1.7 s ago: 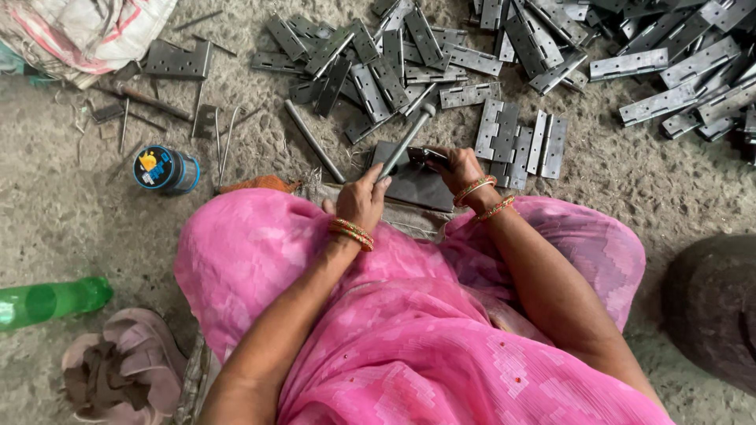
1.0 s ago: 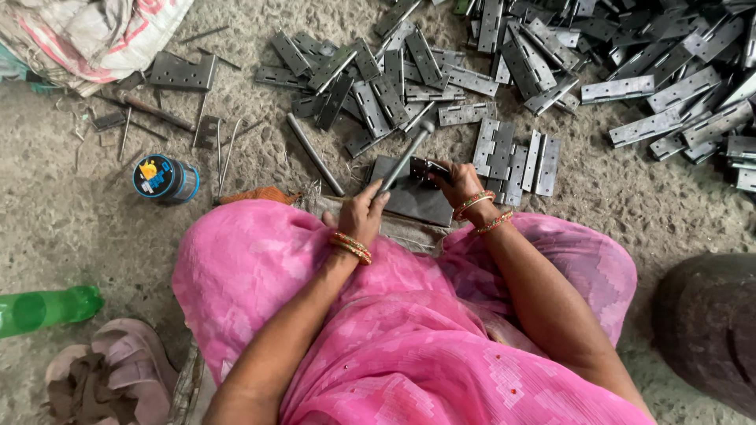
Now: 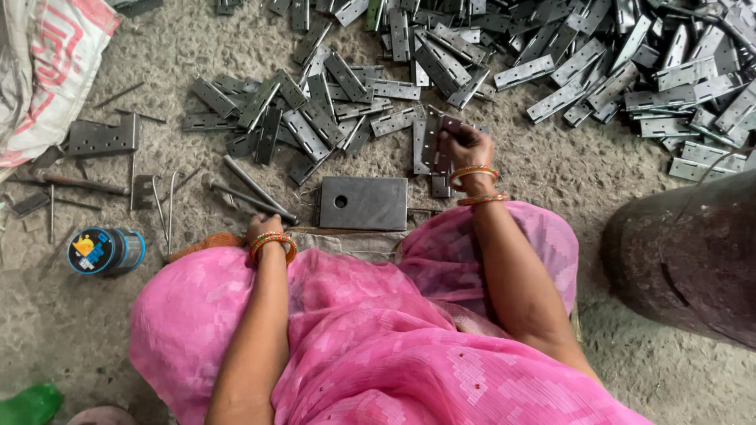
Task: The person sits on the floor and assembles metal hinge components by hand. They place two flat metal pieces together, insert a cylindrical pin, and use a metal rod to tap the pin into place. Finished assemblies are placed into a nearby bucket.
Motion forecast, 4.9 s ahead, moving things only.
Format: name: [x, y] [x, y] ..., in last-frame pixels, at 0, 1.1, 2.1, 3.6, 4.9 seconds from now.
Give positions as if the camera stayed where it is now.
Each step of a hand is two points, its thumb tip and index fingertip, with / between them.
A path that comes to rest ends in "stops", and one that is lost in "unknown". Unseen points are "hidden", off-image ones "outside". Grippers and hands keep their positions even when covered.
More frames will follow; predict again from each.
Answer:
metal rod with bolt head: [252, 201] [241, 213] stops
steel hinge: [444, 139] [428, 141] stops
steel hinge: [306, 135] [306, 135] [295, 148] [343, 144] [356, 189]
left hand: [280, 206]/[268, 206] [310, 168]/[294, 156] [301, 152]/[300, 154] [341, 168]/[333, 154] [343, 200]/[341, 187]
right hand: [436, 122]/[441, 112] [388, 184]/[381, 176] [399, 164]/[392, 157] [400, 150]/[396, 140] [360, 205]/[348, 175]

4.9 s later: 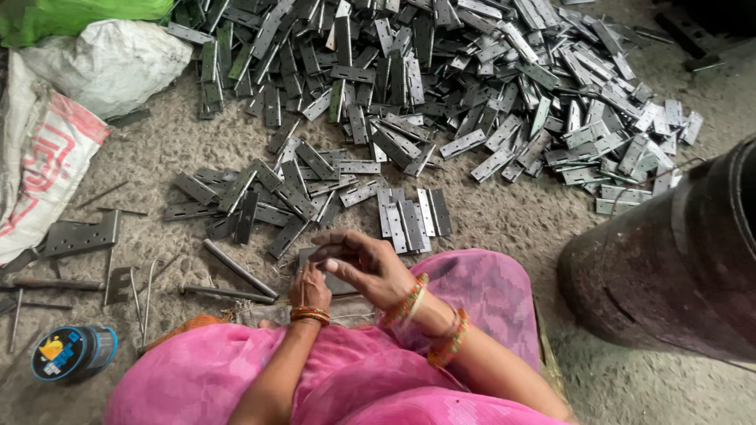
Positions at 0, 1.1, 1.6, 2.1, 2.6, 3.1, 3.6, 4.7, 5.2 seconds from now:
metal rod with bolt head: [227, 294] [227, 294] [227, 294] [227, 294] [227, 294] [227, 294] [214, 292] [334, 263] [312, 256]
steel hinge: [331, 254] [348, 241] [348, 240] [349, 240] [355, 240] [373, 230] [345, 264] [358, 259] [369, 257]
left hand: [321, 270]/[318, 258] [332, 261]/[323, 244] [339, 257]/[338, 258] [343, 263]/[337, 258] [343, 254]/[339, 252] [259, 265]/[242, 275] [245, 280]/[235, 287] [335, 281]/[326, 286] [309, 282]/[309, 284]
right hand: [335, 266]/[323, 242] [337, 236]/[337, 234] [341, 248]/[344, 233] [339, 247]/[339, 232] [354, 247]/[353, 245] [361, 227]/[372, 218] [340, 272]/[348, 238] [355, 264]/[368, 245] [370, 263]/[393, 251]

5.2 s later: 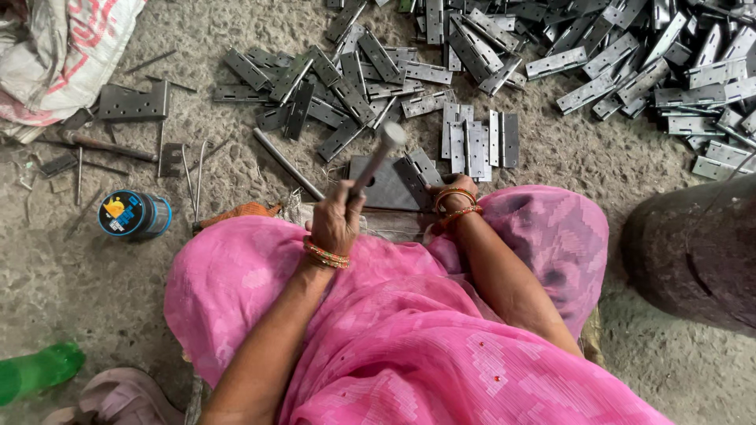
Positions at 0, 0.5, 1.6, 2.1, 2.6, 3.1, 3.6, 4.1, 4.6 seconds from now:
metal rod with bolt head: [373, 163] [396, 174] [353, 161] [262, 45] [397, 153] [242, 77] [354, 72] [391, 153] [253, 200]
steel hinge: [419, 177] [425, 179] [407, 156] [405, 158] [403, 161] [405, 159] [407, 160] [406, 160] [457, 153]
left hand: [360, 191]/[359, 193] [375, 202]/[368, 201] [359, 184]/[353, 190] [308, 146]/[305, 112] [383, 183]/[379, 180] [321, 155]/[320, 128] [349, 138]/[344, 125] [379, 181]/[375, 172] [282, 186]/[289, 191]
right hand: [419, 184]/[444, 175] [418, 182]/[447, 176] [402, 142]/[404, 124] [392, 146]/[394, 134] [391, 154]/[390, 139] [394, 148]/[394, 139] [397, 152]/[397, 140] [393, 154]/[392, 142] [442, 135]/[450, 118]

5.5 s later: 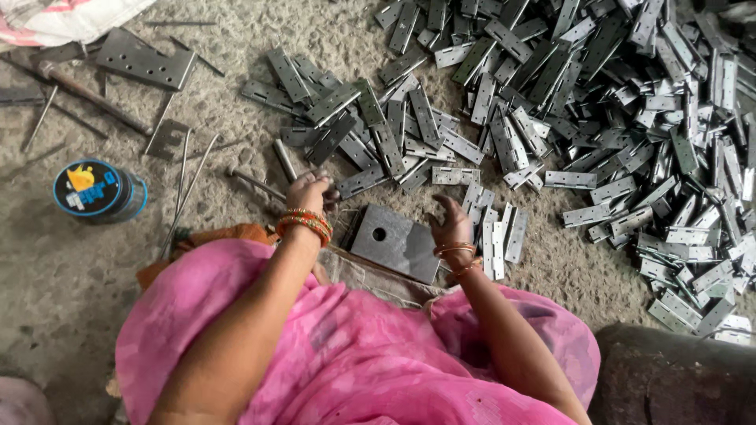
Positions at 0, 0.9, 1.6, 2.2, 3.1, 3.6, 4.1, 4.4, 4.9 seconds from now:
metal rod with bolt head: [267, 190] [267, 190] [267, 190] [273, 187] [301, 102] [437, 224] [487, 153] [434, 206] [479, 207]
steel hinge: [416, 175] [418, 177] [435, 229] stops
left hand: [330, 172]/[328, 166] [346, 162]/[347, 157] [348, 158]/[349, 154] [296, 184]/[268, 195] [299, 157]/[314, 143] [401, 245]/[398, 229] [425, 208]/[422, 178] [401, 226]/[399, 213] [426, 233]/[428, 202]
right hand: [423, 209]/[432, 185] [436, 189]/[420, 177] [449, 225]/[449, 207] [438, 208]/[443, 193] [425, 213]/[427, 197] stops

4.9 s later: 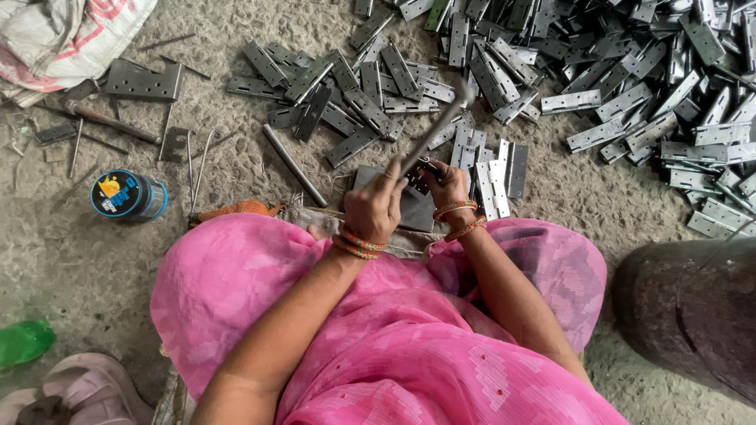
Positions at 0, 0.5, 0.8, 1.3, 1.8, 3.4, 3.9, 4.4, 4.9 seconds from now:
metal rod with bolt head: [432, 132] [299, 160] [254, 192] [276, 172] stops
steel hinge: [424, 175] [421, 172] [459, 176] [473, 179] stops
steel hinge: [450, 130] [450, 130] [450, 130] [450, 130] [450, 130] hidden [428, 122] [415, 172] [392, 177]
left hand: [405, 178]/[398, 146] [309, 174]/[320, 174] [280, 193]/[272, 192] [297, 178]/[283, 177] [367, 179]/[370, 175] [351, 204]/[348, 202] [401, 167]/[403, 165] [401, 196]/[394, 153] [393, 189]/[398, 183]
right hand: [415, 165]/[414, 156] [421, 162]/[421, 151] [453, 158]/[457, 146] [484, 152]/[498, 129] [458, 126]/[478, 106] unknown

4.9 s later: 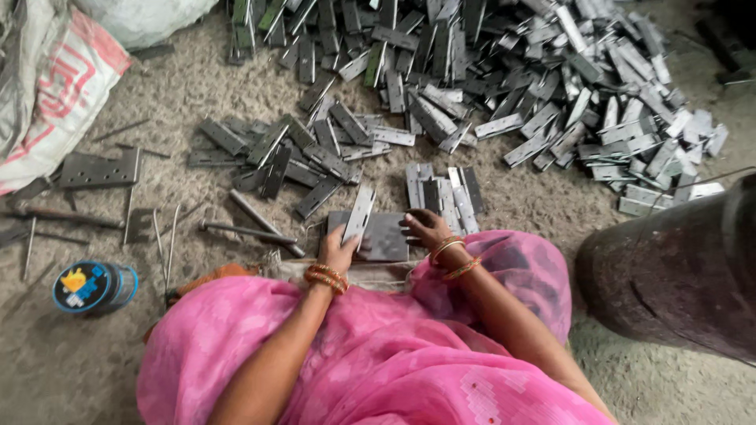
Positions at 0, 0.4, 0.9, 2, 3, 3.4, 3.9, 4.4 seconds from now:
steel hinge: [359, 217] [351, 199] [350, 199] [381, 239] [360, 222] [381, 226] [377, 223] [376, 224]
left hand: [362, 228]/[366, 221] [349, 216]/[339, 203] [351, 223]/[341, 216] [364, 239]/[358, 246] [339, 223]/[332, 208] [370, 218]/[370, 203] [275, 224]/[252, 243] [255, 223]/[268, 233]
right hand: [401, 209]/[401, 204] [396, 216]/[392, 212] [378, 241]/[376, 234] [377, 240]/[373, 229] [383, 214]/[379, 209] [373, 232]/[370, 216] [371, 223]/[368, 209] [367, 223]/[362, 206]

